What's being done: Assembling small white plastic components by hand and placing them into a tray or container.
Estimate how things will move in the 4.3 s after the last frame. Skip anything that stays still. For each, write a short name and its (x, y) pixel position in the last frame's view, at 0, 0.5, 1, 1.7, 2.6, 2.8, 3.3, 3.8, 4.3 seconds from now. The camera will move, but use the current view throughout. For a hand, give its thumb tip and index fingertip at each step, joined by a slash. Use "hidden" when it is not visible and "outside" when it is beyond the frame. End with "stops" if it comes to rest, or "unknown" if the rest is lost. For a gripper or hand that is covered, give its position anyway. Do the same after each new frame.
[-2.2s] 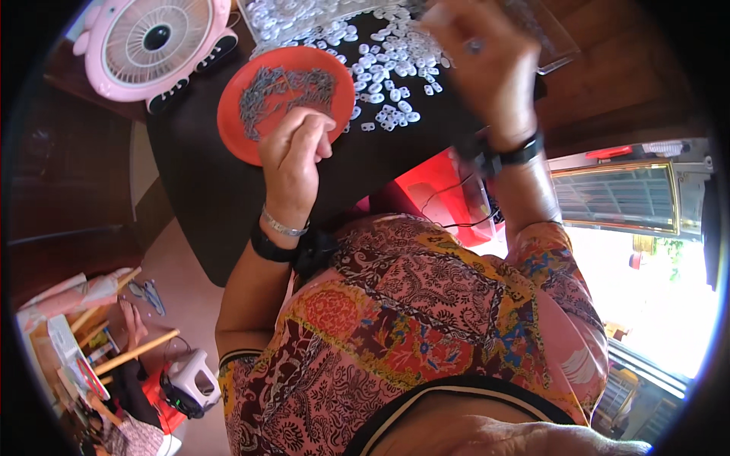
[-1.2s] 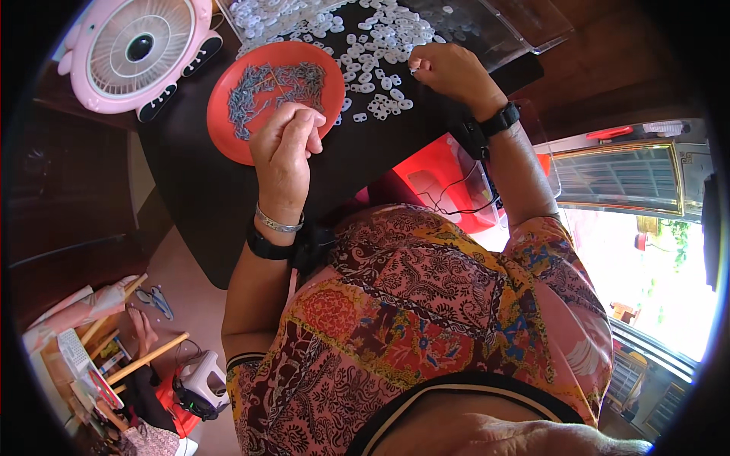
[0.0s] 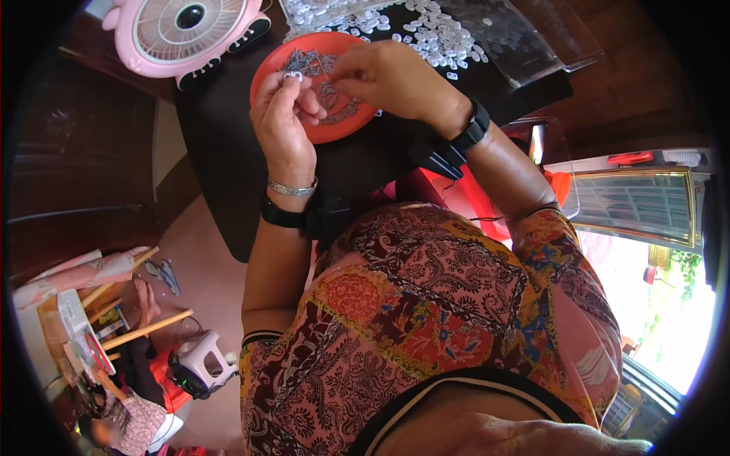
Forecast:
small white plastic two-hole base: (294, 76) (296, 77) (302, 78) (343, 89) (340, 95) (347, 97) (355, 102) (349, 98) (349, 99)
thin metal pin: hidden hidden hidden (342, 77) (339, 90) (351, 89) hidden hidden hidden
left hand: (292, 77)/(308, 84) (291, 80)/(307, 84) (296, 80)/(312, 84) (342, 92)/(344, 104) (342, 97)/(346, 113) (345, 98)/(350, 112) (354, 102)/(353, 121) (345, 98)/(347, 116) (346, 100)/(347, 116)
right hand: (343, 86)/(336, 77) (334, 92)/(331, 85) (336, 74)/(344, 70) (353, 68)/(347, 72) (348, 86)/(346, 91) (365, 72)/(354, 80) (363, 94)/(365, 93) (460, 52)/(461, 51) (458, 55)/(459, 50)

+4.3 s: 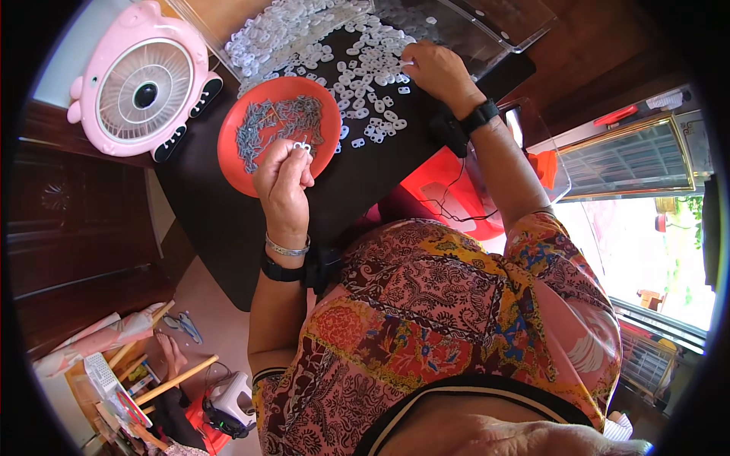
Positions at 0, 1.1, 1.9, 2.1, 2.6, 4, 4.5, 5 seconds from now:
small white plastic two-hole base: (302, 147) (308, 146) (308, 146) (308, 147) (308, 152) (307, 144) (297, 150) (291, 170)
white oval plastic cap: (407, 63) (315, 132) (310, 132) (307, 139) (317, 131) (307, 139) (298, 145) (291, 168)
left hand: (300, 149)/(304, 163) (306, 149)/(313, 159) (306, 149)/(312, 160) (304, 150)/(310, 161) (299, 153)/(312, 162) (298, 144)/(315, 149) (279, 143)/(304, 143) (269, 166)/(290, 176)
right hand: (408, 64)/(408, 58) (326, 126)/(313, 124) (319, 131)/(307, 123) (318, 139)/(302, 131) (327, 134)/(308, 128) (317, 152)/(300, 132) (306, 165)/(287, 135) (300, 184)/(286, 161)

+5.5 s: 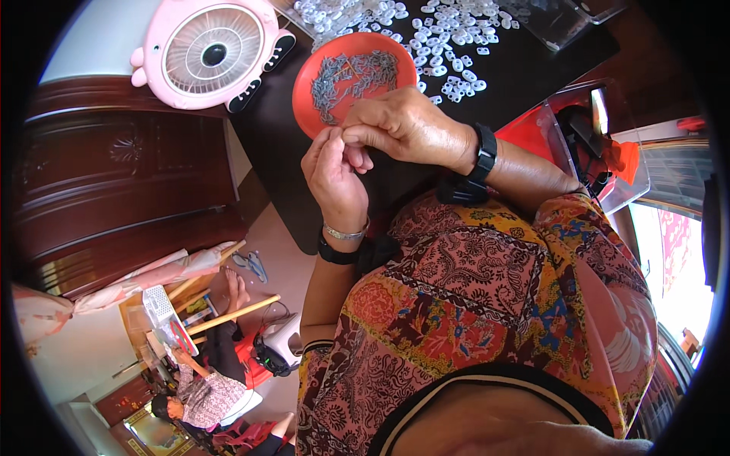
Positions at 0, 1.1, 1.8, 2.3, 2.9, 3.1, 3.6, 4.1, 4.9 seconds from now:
small white plastic two-hole base: hidden (431, 105) (385, 103) (363, 101) (338, 100) (335, 100) (327, 100) (320, 100) (347, 103)
left hand: (332, 132)/(352, 143) (318, 109)/(340, 117) (361, 107)/(373, 112) (361, 109)/(374, 105) (322, 103)/(354, 99) (328, 99)/(356, 98) (329, 101)/(349, 98) (320, 104)/(331, 107) (348, 106)/(359, 115)
right hand: (353, 145)/(351, 136) (443, 102)/(440, 91) (400, 101)/(394, 92) (350, 103)/(348, 90) (353, 98)/(349, 90) (356, 99)/(347, 90) (349, 110)/(337, 101) (384, 112)/(378, 110) (349, 84)/(354, 91)

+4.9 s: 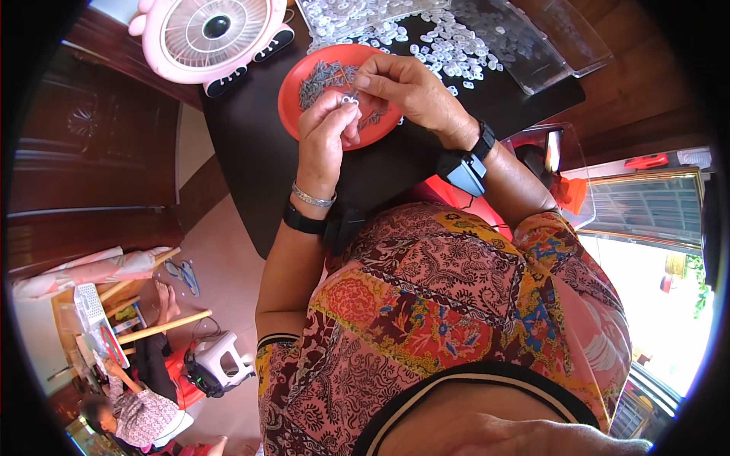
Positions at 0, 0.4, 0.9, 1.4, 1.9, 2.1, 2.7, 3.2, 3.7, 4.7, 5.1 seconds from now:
white oval plastic cap: hidden hidden hidden hidden hidden hidden hidden hidden hidden (431, 83) (418, 74)
right hand: (358, 83)/(357, 91) (358, 89)/(352, 96) (361, 98)/(361, 103) (363, 100)/(367, 103) (363, 96)/(364, 101) (364, 93)/(365, 98) (364, 94)/(364, 101) (362, 104)/(365, 104) (429, 75)/(430, 71) (435, 83)/(438, 79) (426, 76)/(417, 70)

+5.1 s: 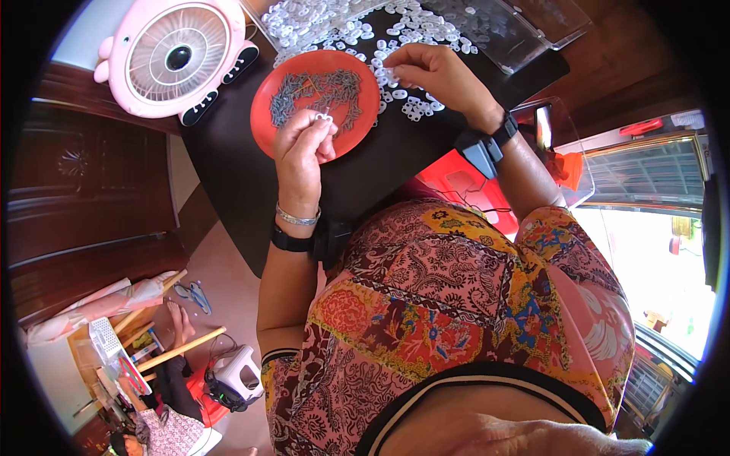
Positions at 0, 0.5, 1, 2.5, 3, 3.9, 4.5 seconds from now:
white oval plastic cap: (388, 71) (334, 104) (335, 104) (341, 108) stops
right hand: (395, 71)/(386, 66) (345, 102)/(329, 95) (346, 101)/(329, 95) (348, 103)/(333, 100) stops

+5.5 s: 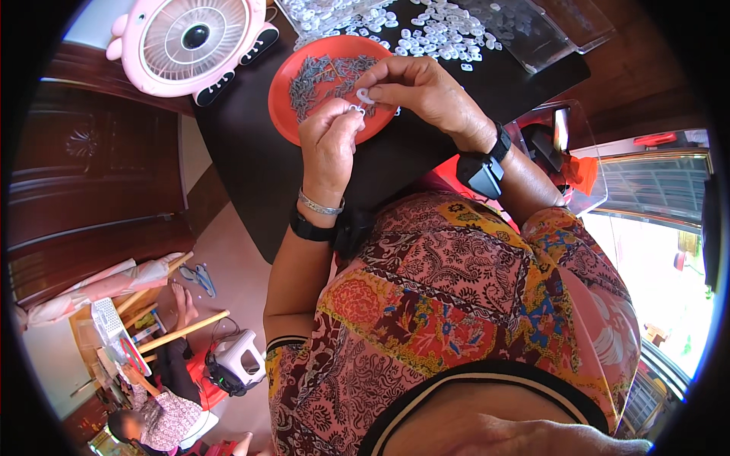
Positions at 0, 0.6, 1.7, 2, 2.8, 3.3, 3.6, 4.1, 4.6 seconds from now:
small white plastic two-hole base: (357, 109) (354, 109) (377, 126) (378, 130) (379, 133) (378, 130) (378, 124) (382, 132) (383, 132)
white oval plastic cap: (365, 96) (370, 90) (389, 114) (394, 115) (395, 117) (389, 123) (388, 116) (389, 122) (384, 127)
left hand: (354, 113)/(361, 123) (352, 110)/(358, 125) (373, 126)/(380, 144) (374, 130)/(379, 149) (376, 134)/(378, 151) (377, 129)/(380, 148) (375, 125)/(384, 140) (381, 133)/(386, 148) (381, 137)/(389, 141)
right hand: (372, 94)/(359, 89) (376, 86)/(360, 83) (401, 106)/(381, 104) (404, 107)/(390, 103) (401, 116)/(391, 111) (398, 123)/(386, 118) (399, 119)/(385, 109) (400, 121)/(388, 114) (396, 129)/(384, 119)

